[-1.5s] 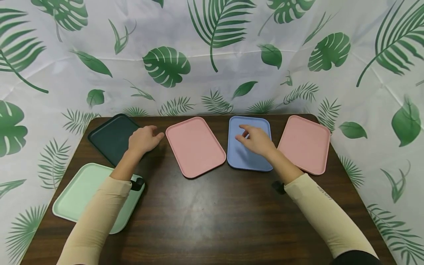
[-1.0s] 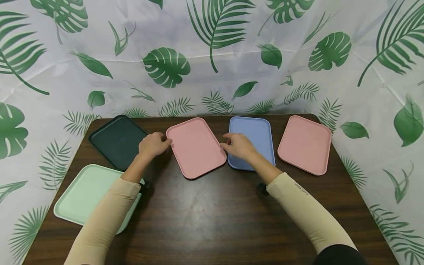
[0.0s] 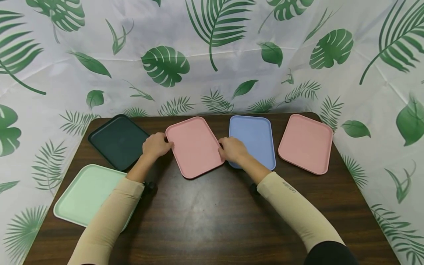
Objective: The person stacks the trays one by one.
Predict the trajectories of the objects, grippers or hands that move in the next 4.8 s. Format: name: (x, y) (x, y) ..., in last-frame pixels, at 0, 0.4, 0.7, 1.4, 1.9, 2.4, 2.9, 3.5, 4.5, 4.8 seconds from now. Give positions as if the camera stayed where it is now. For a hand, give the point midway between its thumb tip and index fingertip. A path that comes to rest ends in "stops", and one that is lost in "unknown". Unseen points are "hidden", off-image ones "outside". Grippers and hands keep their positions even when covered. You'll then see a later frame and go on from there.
left hand: (172, 142) (171, 139) (169, 134) (171, 130) (172, 129) (173, 132) (173, 132) (174, 132) (185, 128) (212, 145)
right hand: (221, 147) (219, 148) (217, 149) (214, 160) (215, 158) (215, 160) (215, 161) (214, 157) (269, 129) (278, 127)

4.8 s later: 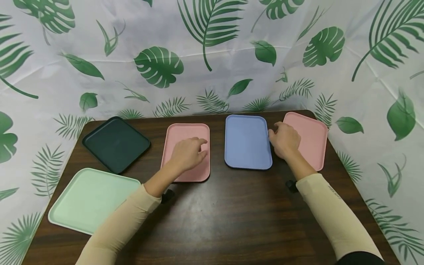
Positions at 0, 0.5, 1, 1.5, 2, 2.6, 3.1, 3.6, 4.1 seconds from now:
blue tray: (248, 141) (248, 141) (248, 141) (248, 141) (248, 141) (249, 141) (243, 136) (225, 136) (209, 140)
left hand: (208, 146) (222, 168) (227, 168) (228, 165) (229, 165) (229, 164) (222, 160) (205, 161) (188, 167)
right hand: (275, 127) (273, 131) (270, 134) (271, 134) (271, 135) (270, 134) (264, 130) (248, 129) (233, 133)

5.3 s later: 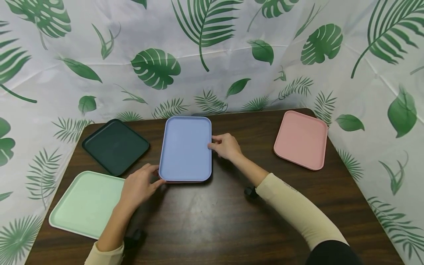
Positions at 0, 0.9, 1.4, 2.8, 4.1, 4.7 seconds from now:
left hand: (165, 175) (163, 176) (164, 176) (194, 161) (259, 154) (272, 155)
right hand: (210, 141) (208, 142) (208, 143) (238, 130) (329, 136) (330, 143)

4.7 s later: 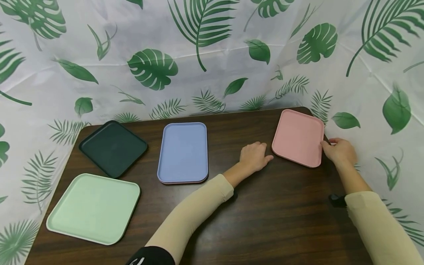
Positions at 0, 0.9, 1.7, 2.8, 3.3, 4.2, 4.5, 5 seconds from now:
pink tray: (298, 138) (299, 138) (299, 138) (290, 134) (279, 130) (256, 127) (247, 129) (230, 132)
left hand: (270, 153) (277, 151) (277, 149) (270, 147) (258, 148) (235, 149) (226, 152) (211, 156)
right hand: (327, 141) (323, 146) (323, 145) (314, 141) (302, 135) (280, 133) (272, 133) (255, 134)

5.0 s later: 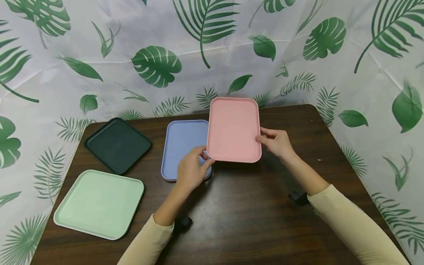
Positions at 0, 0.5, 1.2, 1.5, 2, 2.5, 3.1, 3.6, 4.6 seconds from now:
pink tray: (234, 130) (218, 134) (196, 142) (188, 144) stops
left hand: (214, 154) (199, 160) (177, 170) (169, 172) (166, 174) (167, 172) (167, 173) (167, 173) (152, 175)
right hand: (259, 132) (242, 136) (220, 143) (213, 145) (209, 147) (209, 147) (210, 147) (210, 147) (210, 142)

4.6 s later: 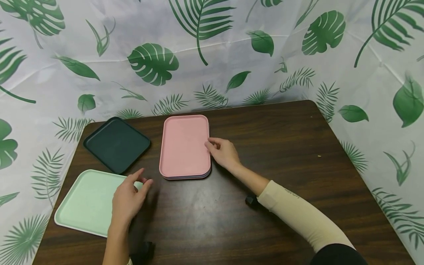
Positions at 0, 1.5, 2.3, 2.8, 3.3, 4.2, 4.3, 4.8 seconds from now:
left hand: (150, 174) (52, 222) (60, 218) (61, 218) (60, 219) (55, 219) (55, 218) (51, 212)
right hand: (208, 140) (152, 196) (144, 193) (142, 190) (143, 190) (141, 185) stops

